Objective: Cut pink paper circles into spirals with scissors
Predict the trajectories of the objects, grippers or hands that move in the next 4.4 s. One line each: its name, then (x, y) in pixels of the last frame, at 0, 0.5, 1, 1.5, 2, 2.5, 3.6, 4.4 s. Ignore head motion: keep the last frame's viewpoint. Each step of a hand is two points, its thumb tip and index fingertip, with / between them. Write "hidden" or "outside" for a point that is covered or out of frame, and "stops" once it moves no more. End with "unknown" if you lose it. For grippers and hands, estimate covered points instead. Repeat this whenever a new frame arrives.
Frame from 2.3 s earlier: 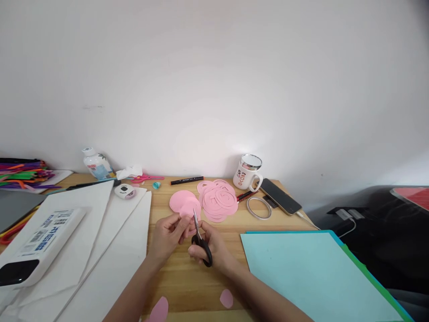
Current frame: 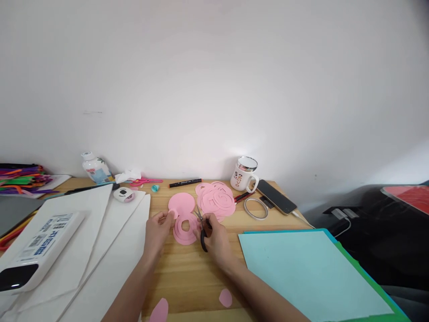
black-handled scissors: (202, 227) (206, 223) (232, 203) (236, 201) (217, 213) (207, 223) (202, 228) (206, 226)
pink paper spiral: (187, 228) (194, 225) (217, 205) (215, 206) (217, 201) stops
small pink paper scrap: (173, 214) (196, 253) (231, 312) (231, 312) (231, 312) hidden hidden hidden
left hand: (177, 211)/(176, 215) (191, 220)/(191, 223) (201, 246)/(204, 243) (181, 218)/(186, 212) (176, 212)/(178, 208) (173, 205)/(168, 207) (187, 215)/(187, 215) (190, 217)/(188, 224)
right hand: (197, 231)/(202, 226) (199, 225)/(205, 224) (225, 203)/(231, 201) (226, 201)/(232, 197) (208, 211)/(213, 209) (197, 229)/(200, 220) (192, 237)/(195, 229) (193, 233)/(200, 228)

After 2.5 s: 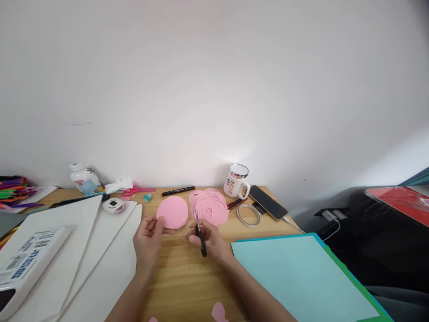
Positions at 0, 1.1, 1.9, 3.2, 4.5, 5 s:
black-handled scissors: (200, 233) (194, 239) (198, 238) (193, 243) (195, 240) (196, 240)
pink paper circle: (172, 213) (175, 214) (180, 215) (175, 219) (178, 213) (179, 218)
left hand: (165, 217)/(161, 218) (180, 226)/(179, 226) (183, 229)/(180, 236) (185, 230)/(179, 245) (182, 227)/(179, 240) (187, 231)/(180, 244)
right hand: (189, 240)/(193, 230) (184, 250)/(188, 240) (185, 246)/(193, 239) (178, 254)/(188, 249) (182, 247)/(190, 242) (183, 252)/(191, 234)

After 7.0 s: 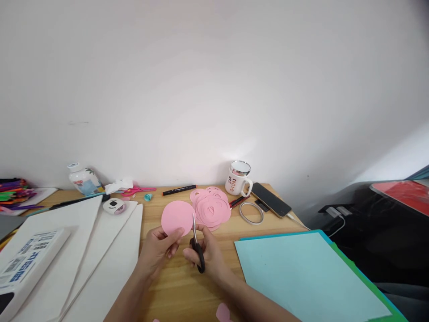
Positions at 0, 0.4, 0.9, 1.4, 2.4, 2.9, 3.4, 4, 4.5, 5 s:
left hand: (185, 230)/(177, 242) (184, 231)/(176, 242) (180, 224)/(178, 232) (184, 230)/(175, 240) (186, 231)/(180, 245) (186, 233)/(179, 247) (181, 229)/(177, 239) (185, 233)/(179, 244) (185, 232)/(177, 244) (182, 227)/(179, 238)

